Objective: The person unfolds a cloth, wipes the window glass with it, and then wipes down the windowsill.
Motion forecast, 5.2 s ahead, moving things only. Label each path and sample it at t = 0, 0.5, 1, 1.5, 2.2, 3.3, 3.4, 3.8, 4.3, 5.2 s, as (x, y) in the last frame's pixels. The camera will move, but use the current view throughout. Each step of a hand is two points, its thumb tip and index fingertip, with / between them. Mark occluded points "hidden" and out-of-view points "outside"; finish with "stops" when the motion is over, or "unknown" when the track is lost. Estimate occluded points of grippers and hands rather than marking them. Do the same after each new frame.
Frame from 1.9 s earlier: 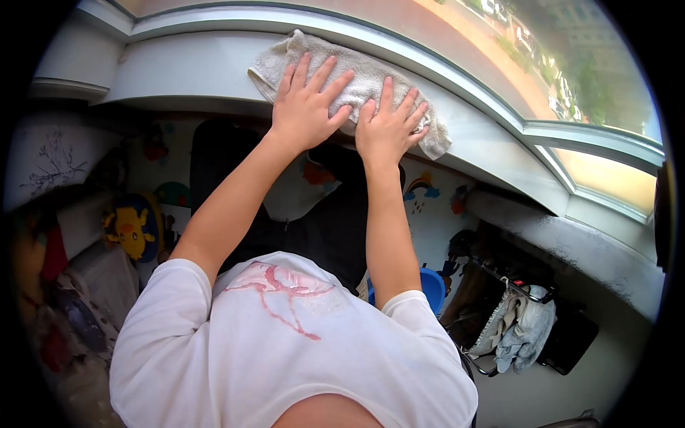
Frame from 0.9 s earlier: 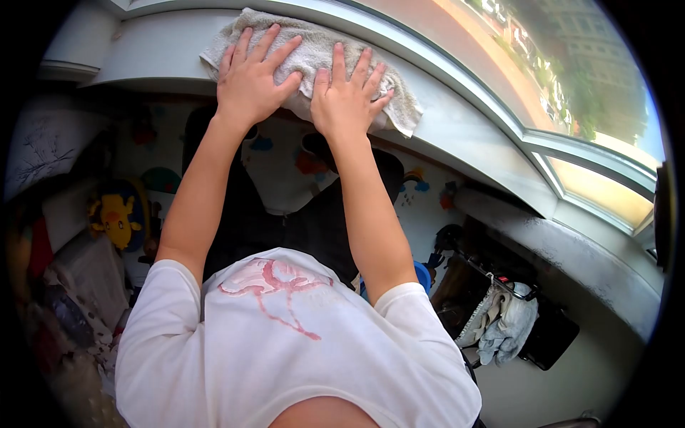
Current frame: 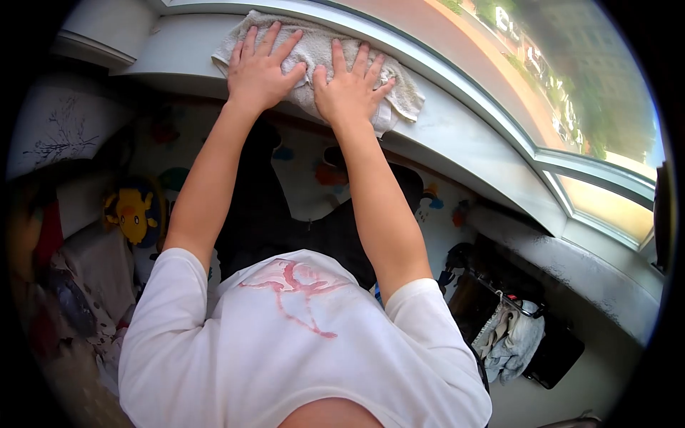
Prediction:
light gray cloth: (317, 64) (298, 58) (289, 63) (286, 59) (281, 63) (259, 56) (259, 53) (254, 55) (243, 49) (237, 55)
left hand: (301, 63)/(300, 31) (282, 61)/(275, 30) (275, 75)/(262, 41) (275, 73)/(260, 38) (272, 76)/(252, 40) (254, 75)/(227, 43) (255, 66)/(229, 35) (243, 69)/(218, 38) (230, 50)/(210, 26) (226, 73)/(203, 43)
right hand: (322, 68)/(339, 42) (304, 69)/(309, 42) (294, 83)/(305, 51) (292, 76)/(305, 45) (289, 76)/(299, 43) (268, 70)/(269, 39) (269, 65)/(268, 34) (258, 74)/(265, 43) (245, 60)/(253, 30) (243, 77)/(246, 42)

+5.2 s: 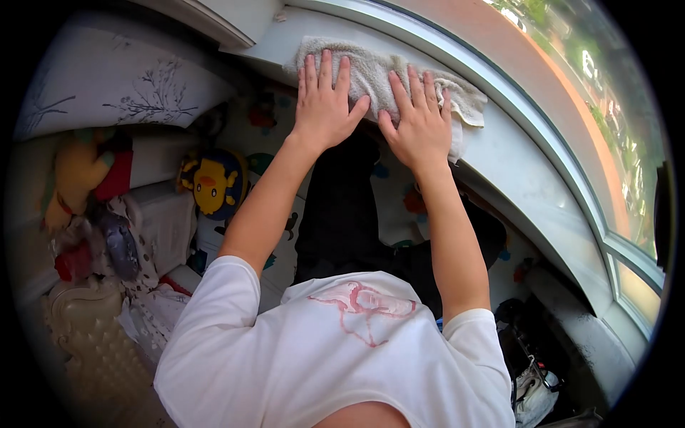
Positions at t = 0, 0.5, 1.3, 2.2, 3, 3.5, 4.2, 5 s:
light gray cloth: (381, 83) (373, 72) (358, 73) (340, 58) (339, 62) (340, 73) (345, 79) (352, 77)
left hand: (366, 98)/(344, 57) (362, 86)/(336, 44) (344, 81)/(307, 43) (319, 52)/(282, 31) (319, 54)/(280, 30) (327, 65)/(281, 32) (321, 71)/(282, 43) (327, 64)/(288, 34)
right hand: (384, 109)/(394, 73) (378, 103)/(390, 67) (351, 85)/(357, 54) (333, 81)/(335, 45) (341, 93)/(339, 49) (344, 109)/(343, 65) (348, 121)/(349, 75) (348, 115)/(353, 71)

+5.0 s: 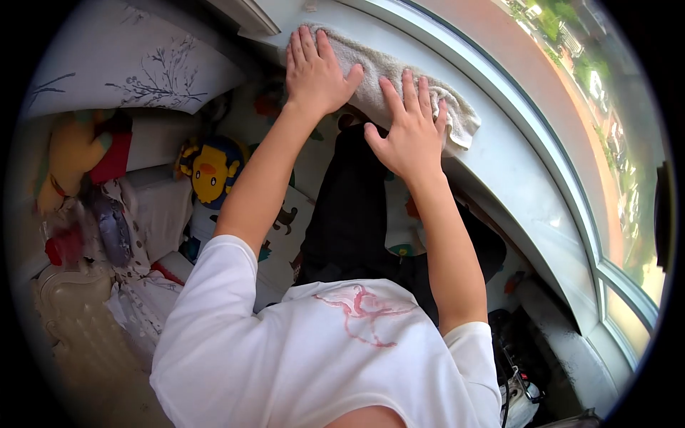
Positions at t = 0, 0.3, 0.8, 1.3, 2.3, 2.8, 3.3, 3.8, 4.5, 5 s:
light gray cloth: (383, 83) (375, 76) (374, 76) (389, 92) (363, 77) (382, 95) (373, 86) (369, 85) (372, 88) (386, 99)
left hand: (356, 66)/(318, 27) (353, 58)/(312, 26) (348, 58)/(307, 23) (364, 88)/(329, 45) (339, 64)/(298, 29) (353, 71)/(324, 45) (324, 45)/(308, 37) (317, 51)/(303, 33) (329, 58)/(305, 34) (344, 85)/(325, 51)
right hand: (375, 123)/(387, 78) (378, 124)/(383, 82) (377, 114)/(382, 79) (399, 136)/(397, 98) (366, 113)/(365, 79) (399, 124)/(398, 101) (399, 121)/(388, 99) (393, 116)/(381, 92) (403, 124)/(387, 94) (406, 145)/(400, 110)

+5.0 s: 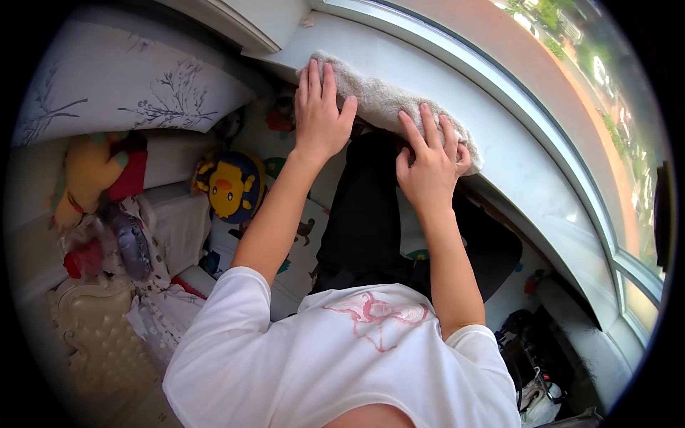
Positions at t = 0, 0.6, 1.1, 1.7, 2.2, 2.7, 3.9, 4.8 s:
light gray cloth: (390, 107) (367, 95) (381, 104) (377, 103) (384, 105) (375, 105) (371, 103) (362, 98)
left hand: (348, 97)/(327, 65) (327, 69)/(301, 46) (353, 68)/(313, 42) (349, 69)/(305, 44) (382, 89)/(341, 57) (361, 79)/(320, 54) (355, 77)/(315, 56) (339, 65)/(302, 41)
right hand: (413, 151)/(403, 117) (372, 137)/(372, 97) (390, 151)/(390, 114) (394, 160)/(393, 118) (394, 149)/(395, 111) stops

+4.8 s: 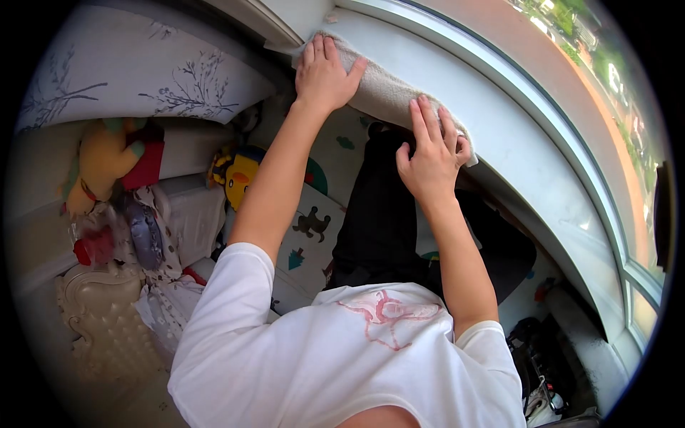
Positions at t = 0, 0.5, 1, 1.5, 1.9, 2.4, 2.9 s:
left hand: (362, 61)/(325, 36) (369, 69)/(327, 39) (373, 73)/(326, 41) (378, 90)/(327, 47) (381, 85)/(328, 47) (384, 69)/(330, 36) (378, 57)/(324, 33)

